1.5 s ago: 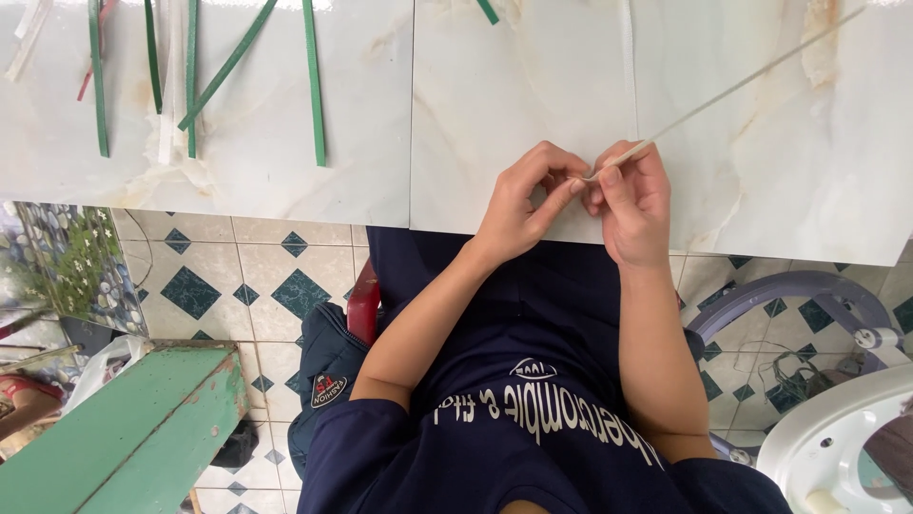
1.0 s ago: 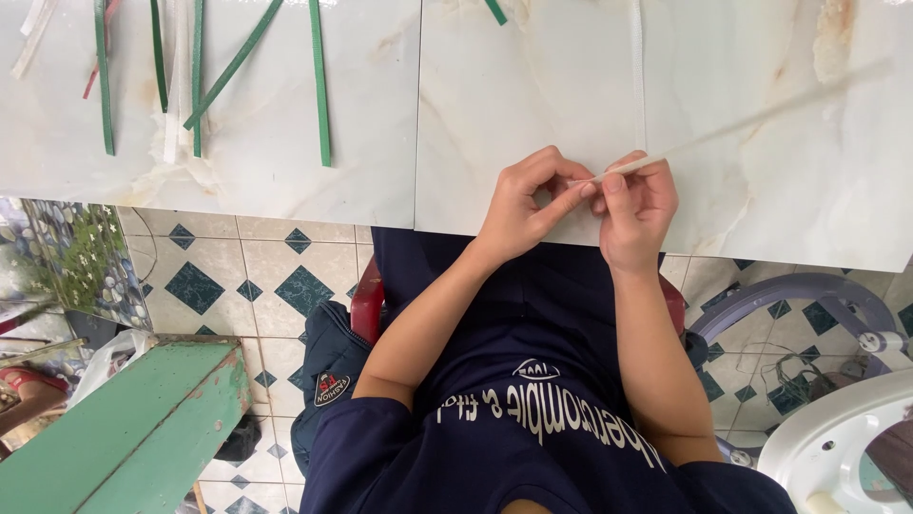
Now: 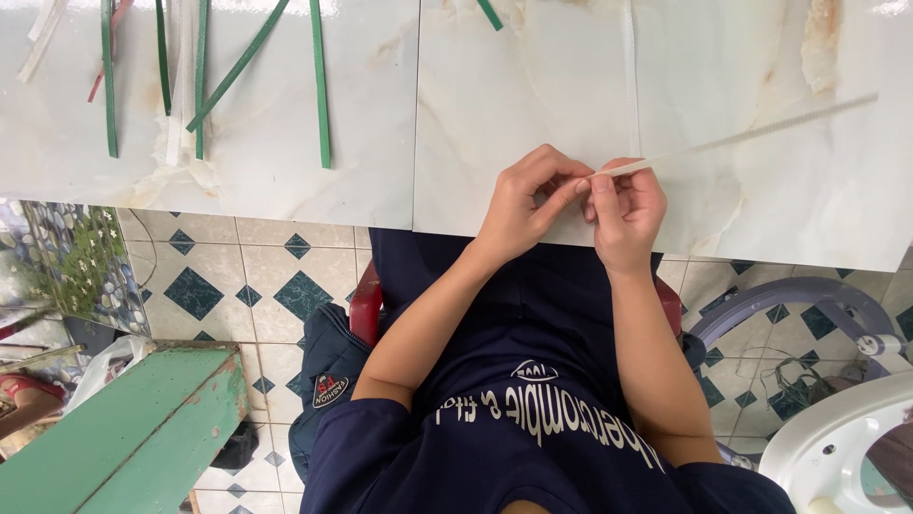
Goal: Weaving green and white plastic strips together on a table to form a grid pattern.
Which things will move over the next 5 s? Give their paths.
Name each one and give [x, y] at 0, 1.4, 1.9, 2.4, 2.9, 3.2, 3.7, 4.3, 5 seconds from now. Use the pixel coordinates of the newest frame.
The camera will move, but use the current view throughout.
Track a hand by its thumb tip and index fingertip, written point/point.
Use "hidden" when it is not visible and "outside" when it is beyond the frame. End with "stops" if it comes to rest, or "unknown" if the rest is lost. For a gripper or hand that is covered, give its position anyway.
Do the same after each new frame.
translucent white plastic strip: [733, 138] [735, 148] [733, 144] [738, 155] [735, 147] [737, 149] [734, 145] [672, 70] [634, 56]
translucent white plastic strip: [629, 74] [629, 74] [629, 74] [629, 74] [629, 74] [629, 74] [629, 74] [629, 74] [668, 76]
left hand: [590, 181]/[592, 178] [587, 184]/[588, 186] [589, 187]/[591, 182] [589, 186]/[589, 185] [590, 187]/[589, 186] [589, 185]/[589, 184] [588, 186]/[588, 186] [578, 178]/[587, 176] [570, 174]/[580, 164]
right hand: [599, 172]/[595, 176] [600, 177]/[594, 181] [602, 178]/[595, 177] [602, 178]/[597, 178] [603, 177]/[594, 180] [602, 177]/[595, 178] [603, 175]/[593, 177] [673, 152]/[667, 147] [672, 171]/[672, 172]

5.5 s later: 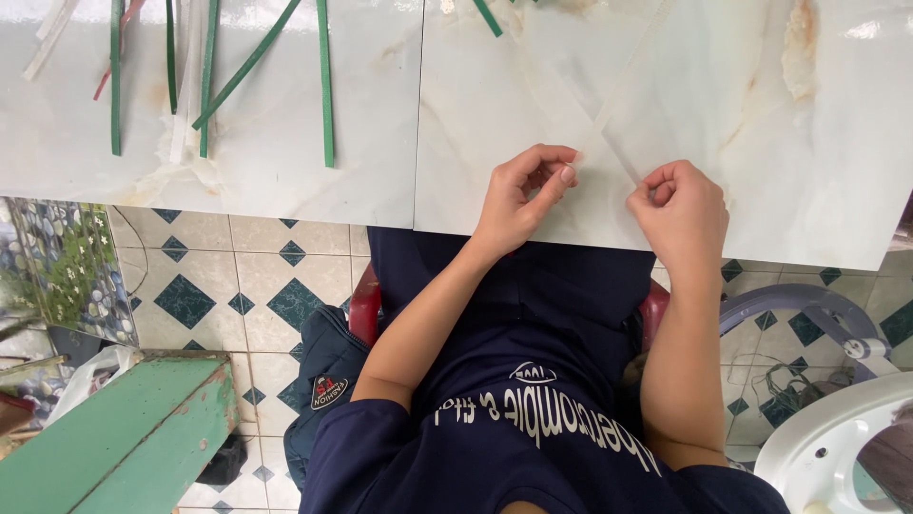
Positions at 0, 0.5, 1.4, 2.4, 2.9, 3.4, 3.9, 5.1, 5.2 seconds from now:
translucent white plastic strip: [636, 57] [638, 54] [649, 58] [646, 48] stops
translucent white plastic strip: [593, 121] [602, 145] hidden [570, 167] [589, 178] [576, 182] [564, 185] [795, 249] [774, 236]
right hand: [646, 191]/[650, 193] [656, 196]/[660, 195] [754, 213]/[734, 214] [665, 198]/[662, 211] [652, 211]/[652, 233] [649, 222]/[637, 222] [655, 206]/[647, 214] [696, 201]/[682, 202] [658, 195]/[646, 199]

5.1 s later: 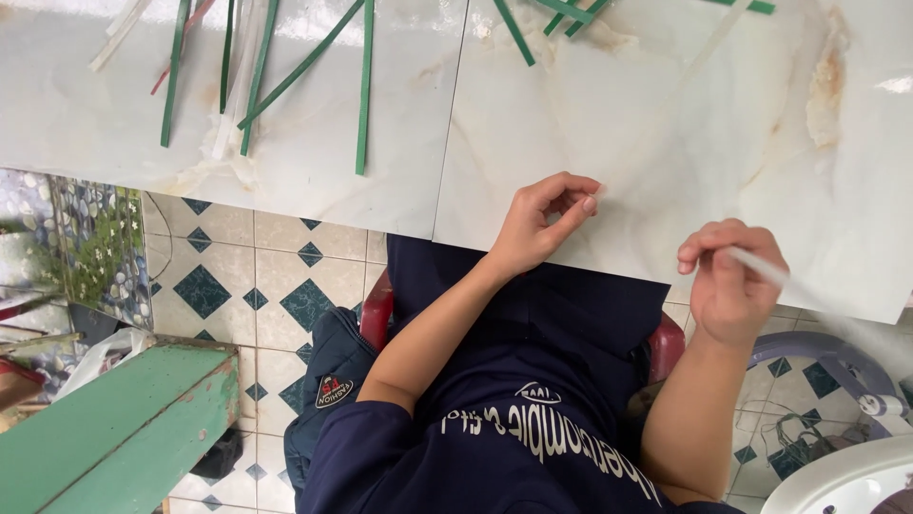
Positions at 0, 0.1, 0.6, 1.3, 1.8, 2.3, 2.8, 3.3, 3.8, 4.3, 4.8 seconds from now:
translucent white plastic strip: [806, 291] [785, 278] [696, 218] [598, 152] [658, 150] [723, 148] [726, 156] [769, 217] [819, 287] hidden hidden
right hand: [711, 238]/[697, 238] [674, 229]/[662, 231] [657, 235]/[644, 236] [681, 232]/[665, 235] [703, 227]/[687, 231] [729, 221]/[706, 226] [735, 232]/[715, 232] [700, 221]/[681, 225] [713, 235]/[690, 234] [667, 219]/[646, 227] [682, 238]/[662, 244]

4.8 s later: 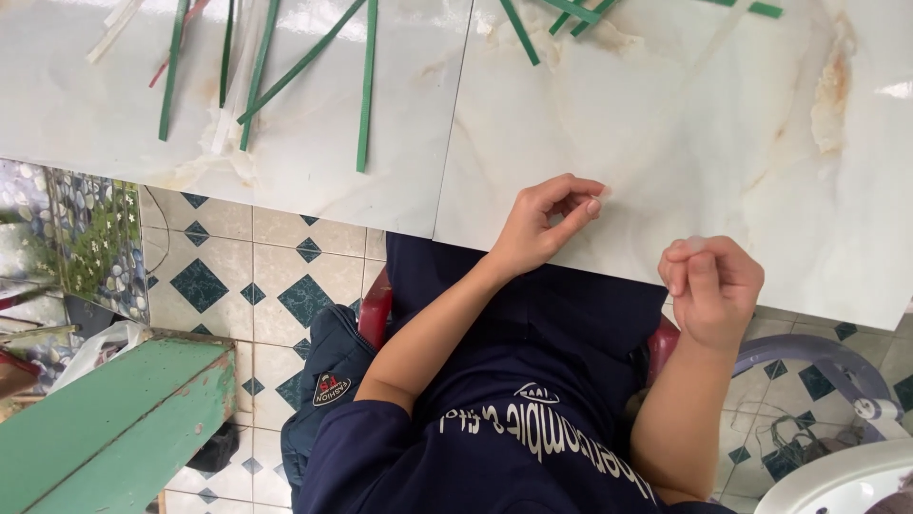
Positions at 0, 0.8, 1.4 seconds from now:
right hand: [687, 241]/[666, 247] [701, 238]/[672, 260] [679, 220]/[657, 231]

